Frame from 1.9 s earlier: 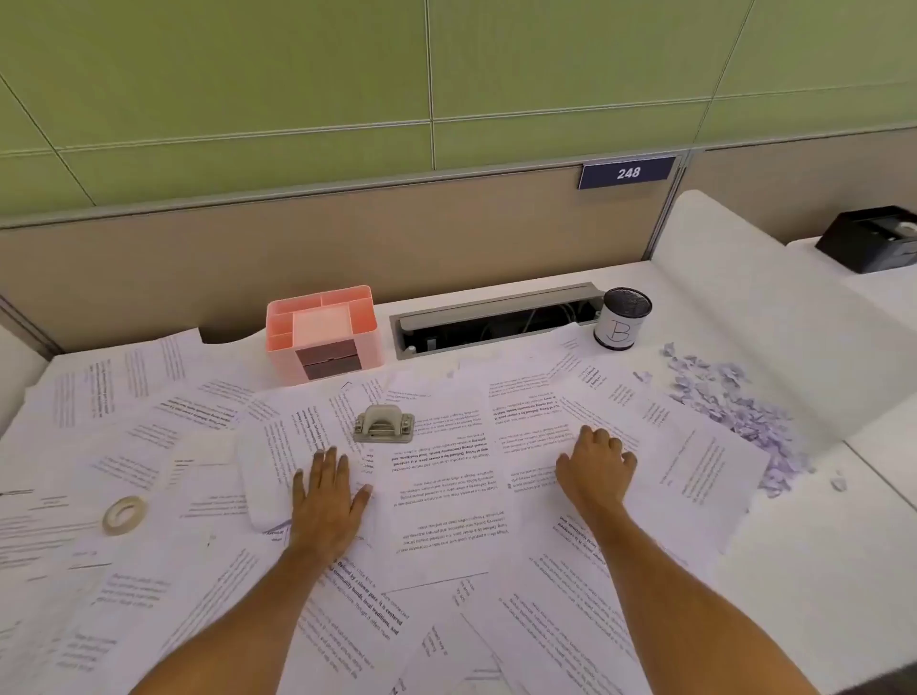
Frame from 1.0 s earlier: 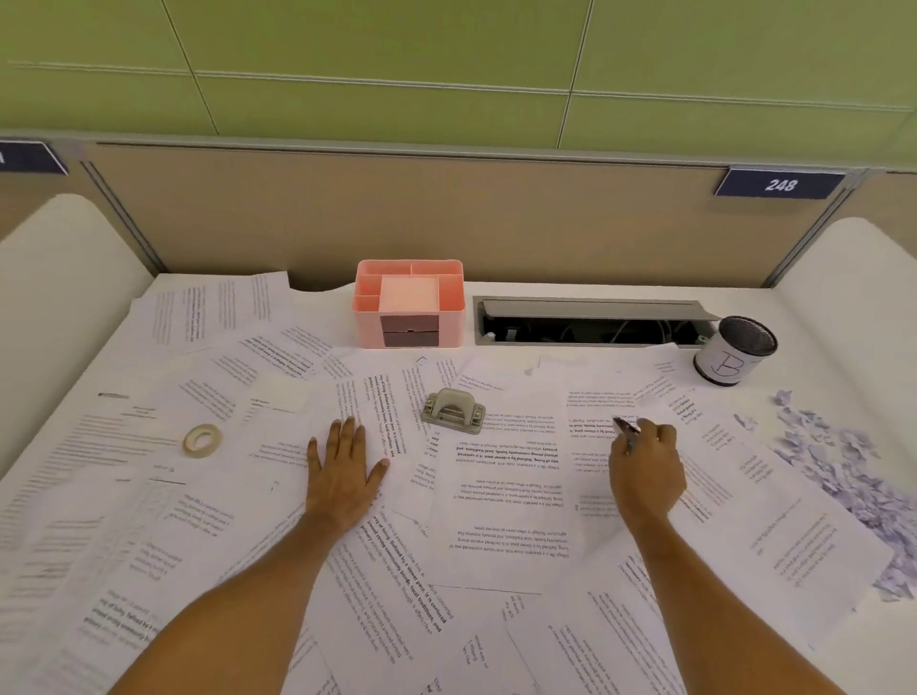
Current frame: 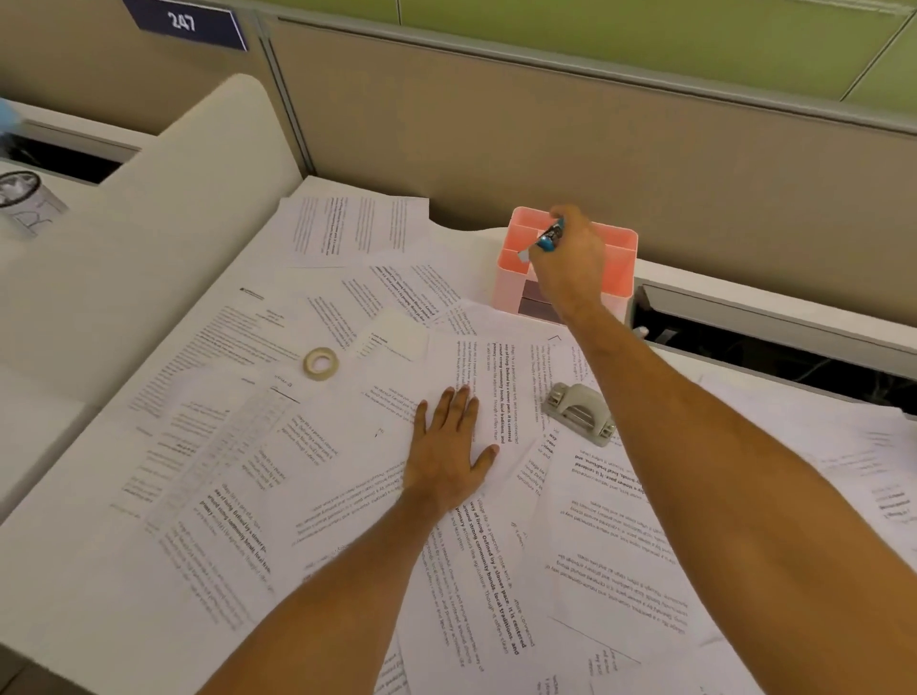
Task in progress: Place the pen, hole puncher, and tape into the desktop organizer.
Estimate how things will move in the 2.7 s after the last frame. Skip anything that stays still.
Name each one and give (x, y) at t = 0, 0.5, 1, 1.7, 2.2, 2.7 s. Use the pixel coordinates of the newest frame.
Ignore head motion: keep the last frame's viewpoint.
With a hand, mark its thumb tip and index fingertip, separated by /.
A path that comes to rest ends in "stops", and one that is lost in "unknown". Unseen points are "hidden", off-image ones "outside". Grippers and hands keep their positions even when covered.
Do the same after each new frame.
blue and black pen: (546, 239) (521, 255) (513, 262) stops
gray hole puncher: (579, 411) (579, 411) (579, 411) (579, 411) (577, 408) (613, 331)
right hand: (534, 246)/(553, 214) (512, 257)/(528, 235) (525, 265)/(533, 240) (602, 375)/(615, 373) (596, 409)/(607, 403) (619, 332)/(631, 320)

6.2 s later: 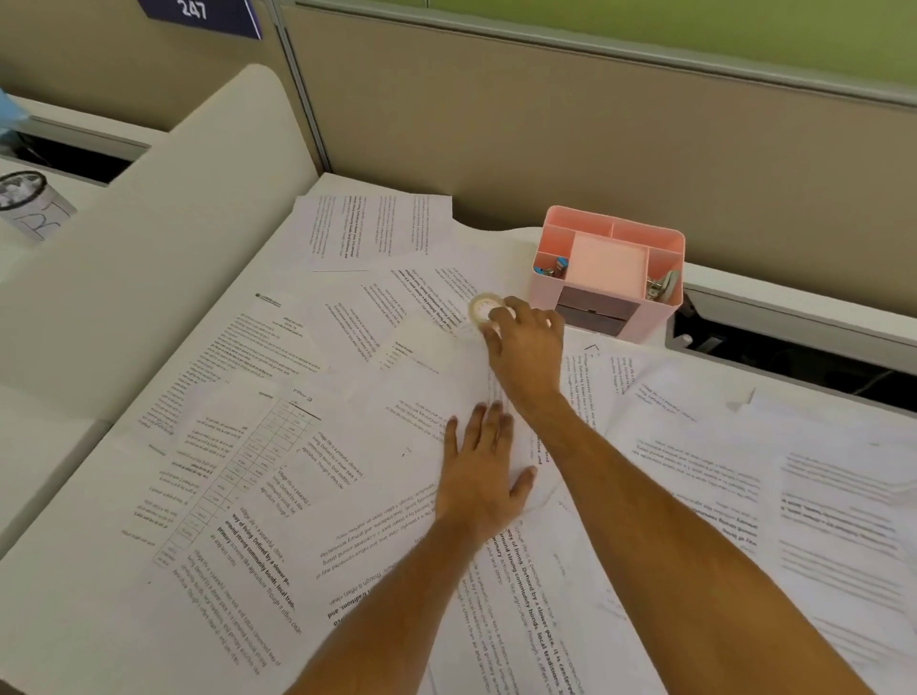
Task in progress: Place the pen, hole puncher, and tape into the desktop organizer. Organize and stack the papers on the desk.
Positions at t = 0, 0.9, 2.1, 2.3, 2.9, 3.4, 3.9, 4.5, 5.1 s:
roll of tape: (487, 311) (607, 269) stops
stack of printed papers: (688, 494) (688, 494) (688, 494) (688, 494) (677, 538) (675, 547) (672, 517) (701, 498) (733, 562)
printed paper sheet: (838, 545) (838, 545) (838, 545) (838, 545) (822, 546) (811, 537) (803, 541) (862, 526) hidden
left hand: (534, 462)/(507, 407) (535, 461)/(503, 409) (586, 489)/(561, 431) (628, 507)/(593, 447) (629, 513)/(612, 435) (617, 475)/(623, 470) (592, 462)/(604, 451) (611, 439)/(641, 439) (648, 492)/(662, 492)
right hand: (496, 324)/(506, 312) (621, 298)/(626, 293) (857, 654)/(887, 630) (803, 630)/(835, 599) (824, 584)/(914, 589) (801, 570)/(883, 568) (830, 568)/(842, 540) (890, 591)/(850, 532) (820, 576)/(821, 597)

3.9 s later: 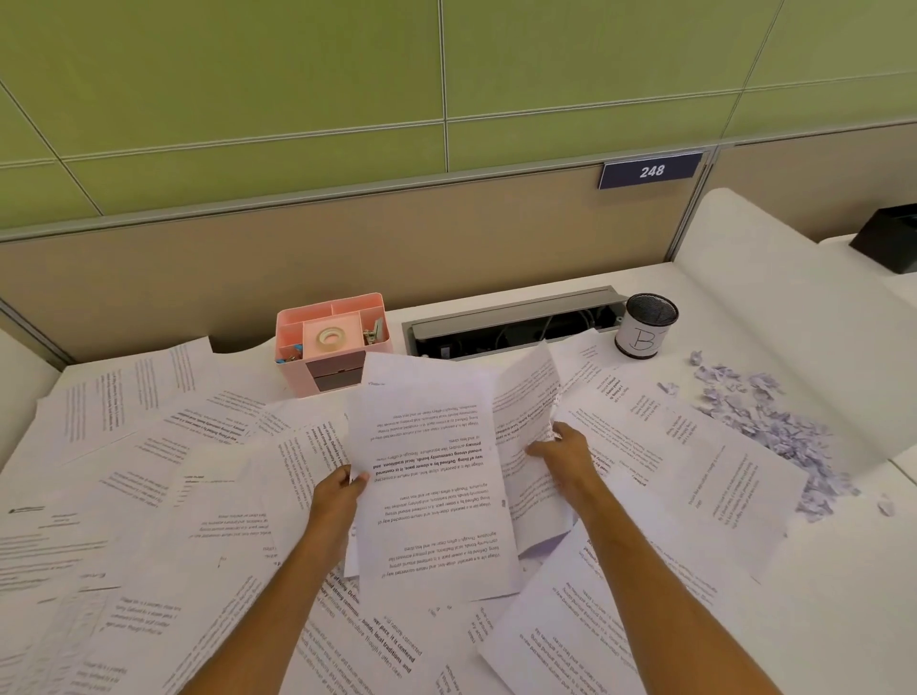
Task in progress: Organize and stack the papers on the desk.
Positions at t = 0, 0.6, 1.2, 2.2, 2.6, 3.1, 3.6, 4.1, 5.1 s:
stack of printed papers: (433, 480) (426, 454) (460, 483) (508, 506) (505, 510) (507, 512) (510, 509) (513, 497) (472, 478)
printed paper sheet: (527, 447) (523, 417) hidden hidden hidden hidden hidden hidden hidden
printed paper sheet: (309, 459) (309, 459) (309, 459) (309, 459) (309, 459) (347, 446) (349, 445) (349, 355) hidden
left hand: (367, 476)/(370, 463) (359, 450)/(378, 439) (404, 472)/(420, 467) (350, 447)/(345, 427) (335, 439)/(326, 406) (339, 443)/(326, 403) (334, 430)/(336, 401) (332, 356)/(340, 336) (431, 481)/(420, 460)
right hand: (527, 453)/(537, 432) (524, 443)/(512, 424) (486, 457)/(485, 468) (551, 495)/(550, 477) (553, 494)/(549, 478) (553, 494)/(548, 477) (553, 496)/(549, 480) (559, 491)/(557, 472) (517, 475)/(511, 452)

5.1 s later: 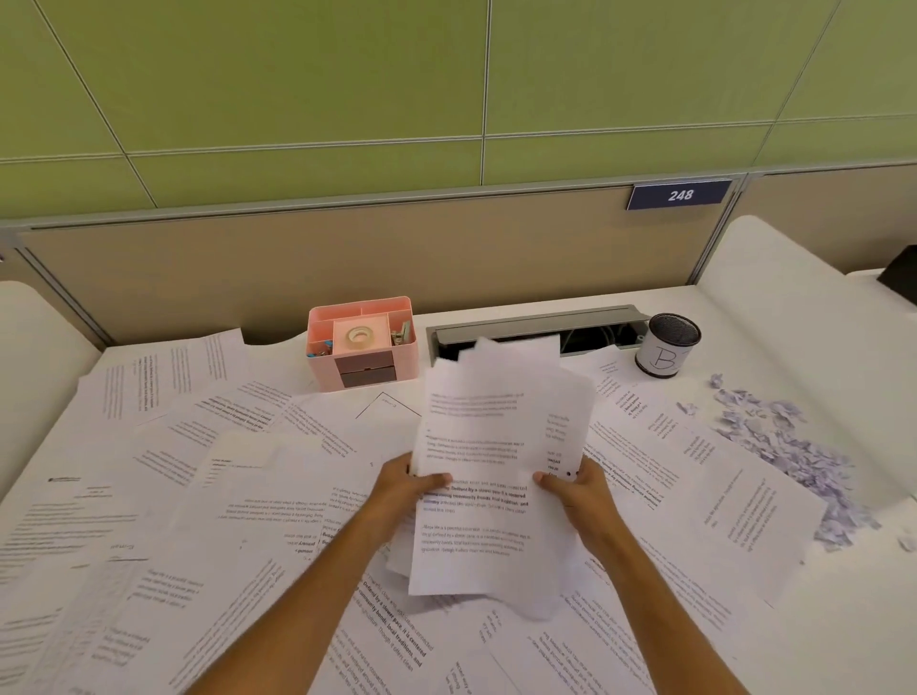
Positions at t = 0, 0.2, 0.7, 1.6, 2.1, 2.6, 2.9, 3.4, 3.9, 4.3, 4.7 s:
stack of printed papers: (491, 480) (485, 447) (484, 427) (440, 490) (439, 519) (429, 512) (432, 513) (440, 495) (447, 502) stops
printed paper sheet: (681, 580) (681, 580) (681, 580) (681, 580) (619, 635) (606, 615) (612, 613) (603, 530) (604, 526) (617, 520) (619, 554)
left hand: (453, 479)/(442, 459) (439, 451)/(427, 423) (431, 423)/(431, 404) (413, 493)/(409, 470) (415, 518)/(408, 497) (406, 516)/(400, 497) (408, 516)/(403, 495) (417, 496)/(415, 476) (425, 500)/(422, 482) stops
right hand: (537, 479)/(532, 457) (535, 462)/(527, 436) (531, 446)/(532, 424) (654, 533)/(686, 523) (635, 575)/(698, 547) (625, 547)/(674, 520) (628, 542)/(672, 520) (625, 465)/(660, 450) (616, 477)/(667, 444) (671, 444)/(681, 451) (696, 525)/(682, 531)

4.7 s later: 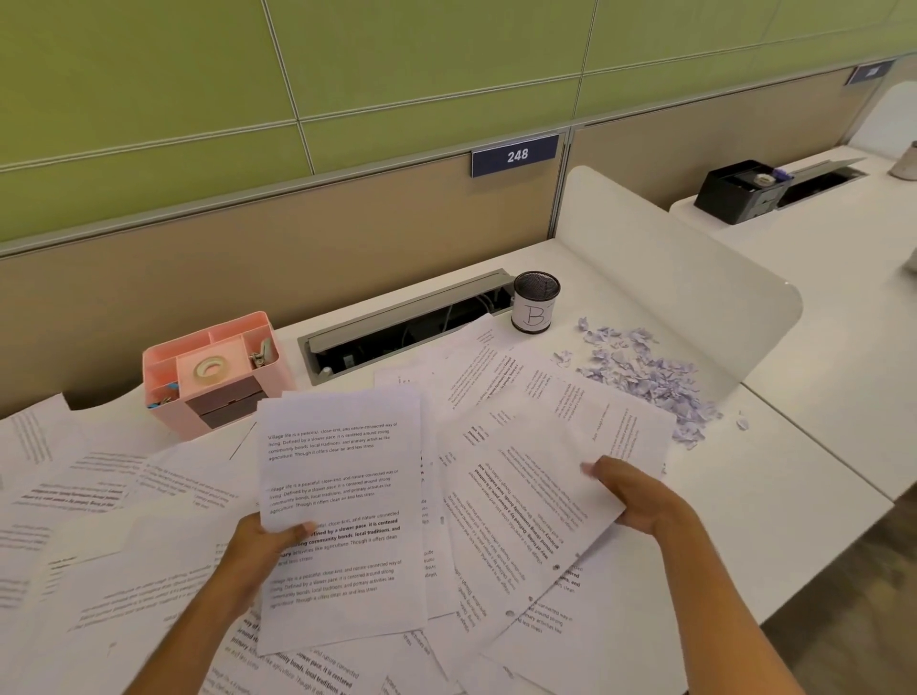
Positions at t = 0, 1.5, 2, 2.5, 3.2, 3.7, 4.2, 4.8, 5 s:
stack of printed papers: (344, 519) (366, 451) (357, 410) (364, 428) (347, 454) (366, 499) (372, 506) stops
printed paper sheet: hidden (507, 588) (507, 588) (507, 588) (507, 588) (507, 588) (528, 580) (518, 578) (505, 563)
left hand: (318, 525)/(313, 505) (319, 447)/(310, 431) (318, 450)/(302, 416) (322, 454)/(309, 428) (298, 483)/(297, 467) (327, 525)/(322, 508) (335, 528)/(331, 517) stops
right hand: (576, 466)/(571, 473) (440, 479)/(429, 416) (430, 420)/(425, 395) (411, 444)/(408, 415) (444, 464)/(457, 447) (571, 491)/(610, 474) (531, 530)/(601, 496) (540, 548)/(567, 527) (541, 551)/(560, 502)

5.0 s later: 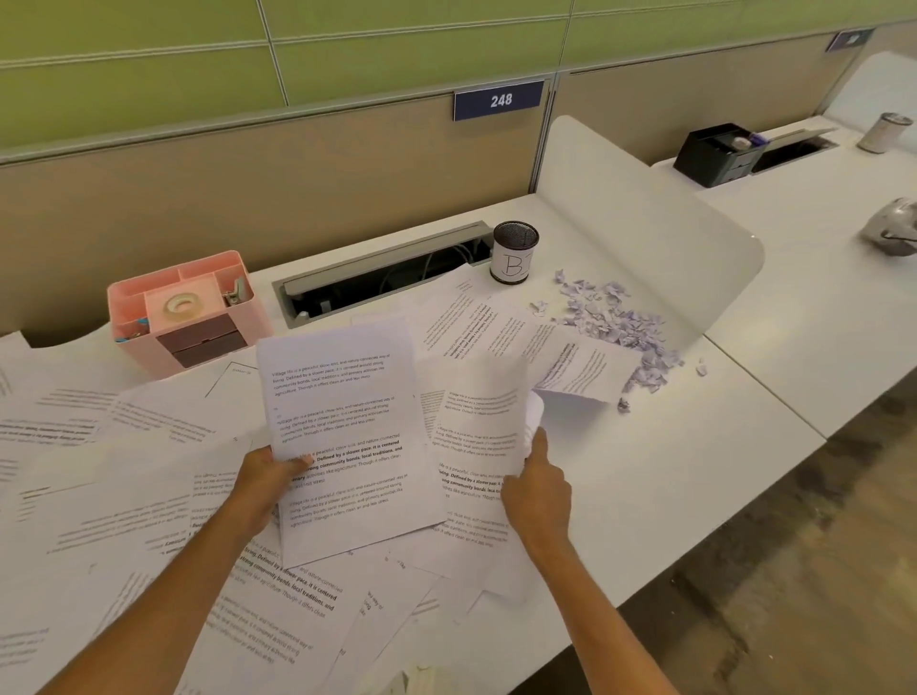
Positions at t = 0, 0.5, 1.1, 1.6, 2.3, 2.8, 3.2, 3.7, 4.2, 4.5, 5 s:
stack of printed papers: (351, 438) (348, 430) (347, 437) (333, 466) (370, 436) (344, 442) (341, 455) (359, 412) (337, 347) (331, 354) (340, 368)
printed paper sheet: (477, 466) (456, 448) (484, 316) (425, 359) (368, 421) (425, 355) (357, 318) (339, 384) hidden hidden hidden
left hand: (315, 458)/(310, 444) (310, 455)/(306, 438) (303, 463)/(299, 442) (294, 451)/(300, 446) (304, 437)/(300, 441) (284, 455)/(286, 445) (287, 452)/(293, 436) (283, 442)/(298, 427) (271, 402)/(285, 371) (281, 384)/(276, 347) (286, 397)/(278, 361)
right hand: (511, 476)/(530, 433) (489, 447)/(477, 434) (566, 342)/(557, 314) (491, 382)/(485, 359) (421, 427)/(410, 406) (480, 346)/(472, 331) (459, 319)/(443, 296) (410, 385)/(404, 372) (402, 336)/(404, 311) (394, 349)/(394, 323) (384, 377)/(386, 348)

